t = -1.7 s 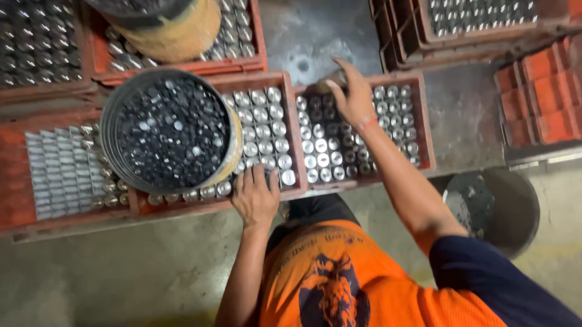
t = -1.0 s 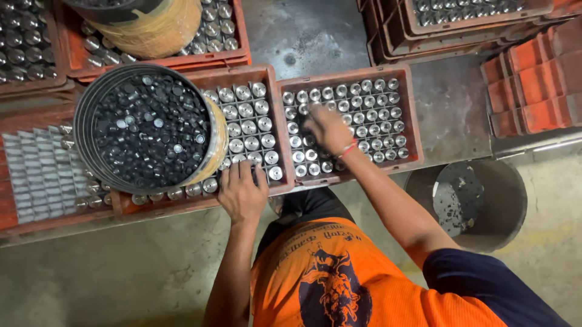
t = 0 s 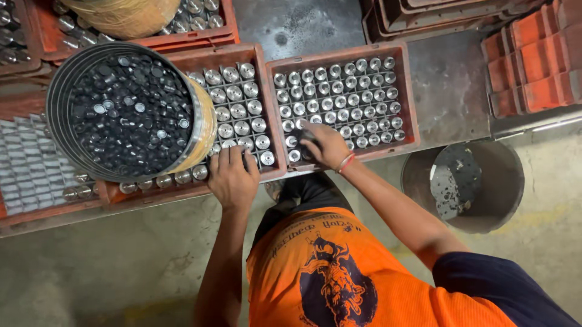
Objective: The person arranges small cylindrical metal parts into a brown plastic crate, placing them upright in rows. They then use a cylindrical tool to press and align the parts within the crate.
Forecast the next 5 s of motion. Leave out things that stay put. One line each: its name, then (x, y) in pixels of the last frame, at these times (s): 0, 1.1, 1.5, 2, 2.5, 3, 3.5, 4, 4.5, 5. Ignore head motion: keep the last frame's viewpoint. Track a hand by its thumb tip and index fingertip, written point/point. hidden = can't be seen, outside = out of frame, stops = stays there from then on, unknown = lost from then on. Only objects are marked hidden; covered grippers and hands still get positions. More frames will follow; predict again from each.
cream cylindrical pressing tool: (307, 144) (338, 131) (331, 129) (323, 109) (320, 93) (309, 73) (309, 62) (339, 60) (336, 66) (356, 92)
right hand: (303, 136)/(306, 111) (332, 134)/(338, 113) (321, 132)/(327, 110) (316, 113)/(319, 90) (310, 95)/(316, 71) (304, 77)/(310, 54) (302, 62)/(307, 35) (331, 57)/(342, 27) (331, 72)/(340, 44) (356, 97)/(371, 74)

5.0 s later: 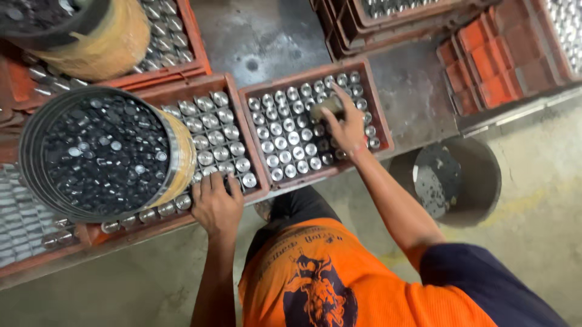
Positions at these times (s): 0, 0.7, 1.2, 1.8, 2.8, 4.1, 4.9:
cream cylindrical pressing tool: (326, 108) (316, 150) (322, 165) (343, 149) (336, 109) (329, 63) (350, 56)
right hand: (327, 112)/(338, 90) (313, 150)/(317, 130) (318, 168)/(319, 148) (341, 155)/(350, 134) (334, 113)/(344, 92) (324, 69)/(335, 49) (349, 64)/(362, 38)

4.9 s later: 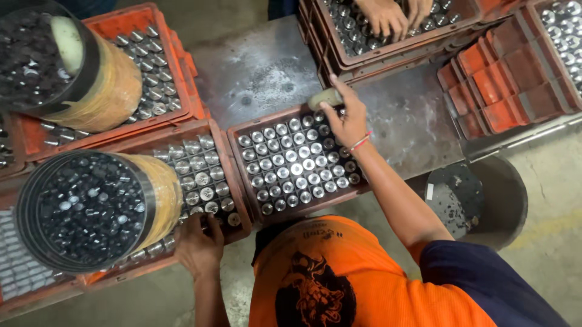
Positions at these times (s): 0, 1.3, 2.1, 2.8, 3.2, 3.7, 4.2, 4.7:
cream cylindrical pressing tool: (326, 99) (331, 149) (335, 191) (339, 169) (351, 182) (350, 162) (343, 138) (348, 127)
right hand: (325, 107)/(336, 82) (326, 159)/(327, 145) (334, 196)/(335, 177) (337, 177)/(346, 161) (350, 187)/(354, 167) (346, 170)/(351, 150) (342, 145)/(349, 124) (347, 132)/(357, 109)

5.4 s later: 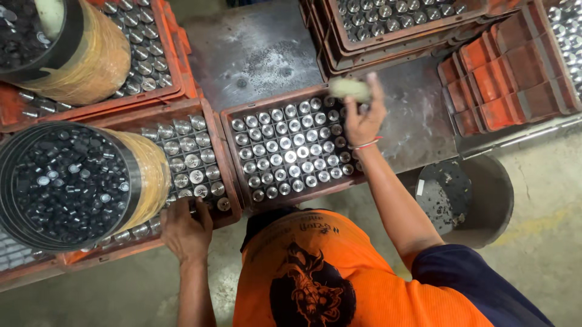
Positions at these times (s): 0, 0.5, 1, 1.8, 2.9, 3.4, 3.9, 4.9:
cream cylindrical pressing tool: (349, 89) (340, 78) (352, 77) (378, 99) (394, 158) (413, 164) (393, 154) (407, 105)
right hand: (349, 97)/(371, 77) (331, 86)/(339, 76) (349, 82)/(364, 62) (376, 106)/(400, 82) (389, 167)/(412, 150) (408, 170)/(431, 158) (386, 162)/(404, 148) (401, 115)/(428, 96)

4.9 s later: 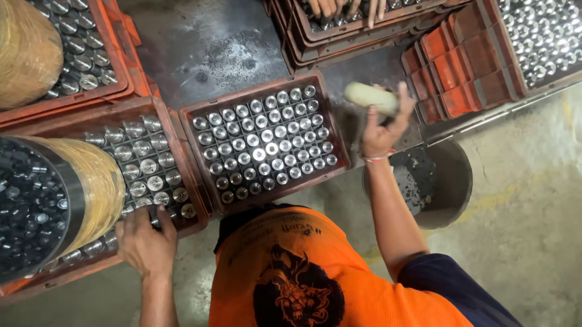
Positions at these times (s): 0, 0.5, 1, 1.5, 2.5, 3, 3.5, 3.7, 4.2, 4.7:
cream cylindrical pressing tool: (371, 97) (350, 78) (354, 64) (340, 112) (352, 131) (352, 132) (349, 130) (349, 130) (351, 129) (372, 109)
handful of small black caps: (154, 217) (154, 218) (154, 218) (145, 218) (22, 234) (267, 134) hidden hidden hidden hidden
left hand: (160, 209)/(151, 214) (160, 208)/(153, 211) (160, 208)/(153, 212) (151, 204)/(136, 203) (30, 208)/(13, 207) (283, 136)/(279, 131) (289, 124)/(297, 122) (295, 123)/(300, 124) (308, 124)/(309, 123) (236, 179)/(229, 175)
right hand: (366, 108)/(390, 88) (340, 89)/(359, 69) (344, 72)/(361, 58) (345, 108)/(369, 93) (351, 128)/(374, 118) (349, 129)/(371, 120) (347, 130)/(369, 121) (347, 130)/(369, 120) (347, 129)/(369, 120) (369, 122)/(401, 112)

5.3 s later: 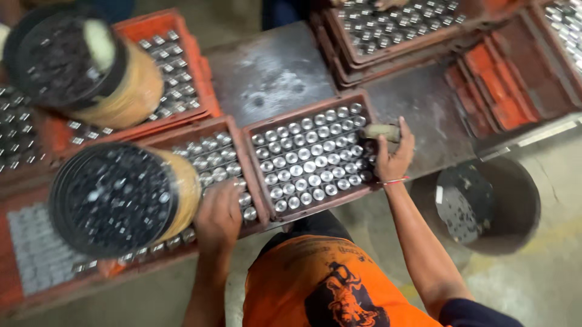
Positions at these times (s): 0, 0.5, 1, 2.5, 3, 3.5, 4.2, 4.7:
cream cylindrical pressing tool: (382, 133) (366, 141) (345, 159) (129, 190) stops
left hand: (234, 187)/(233, 180) (127, 186)/(115, 185) (269, 185)/(262, 183) (309, 156)/(301, 153) (271, 145)/(288, 144) (308, 150)/(302, 146) (306, 135)/(291, 130) (301, 131)/(293, 129)
right hand: (379, 137)/(399, 119) (367, 141)/(379, 124) (345, 158)/(351, 143) (356, 123)/(347, 132) (334, 142)/(340, 131) (332, 132)/(341, 127) (357, 100)/(346, 104) (330, 124)/(334, 110)

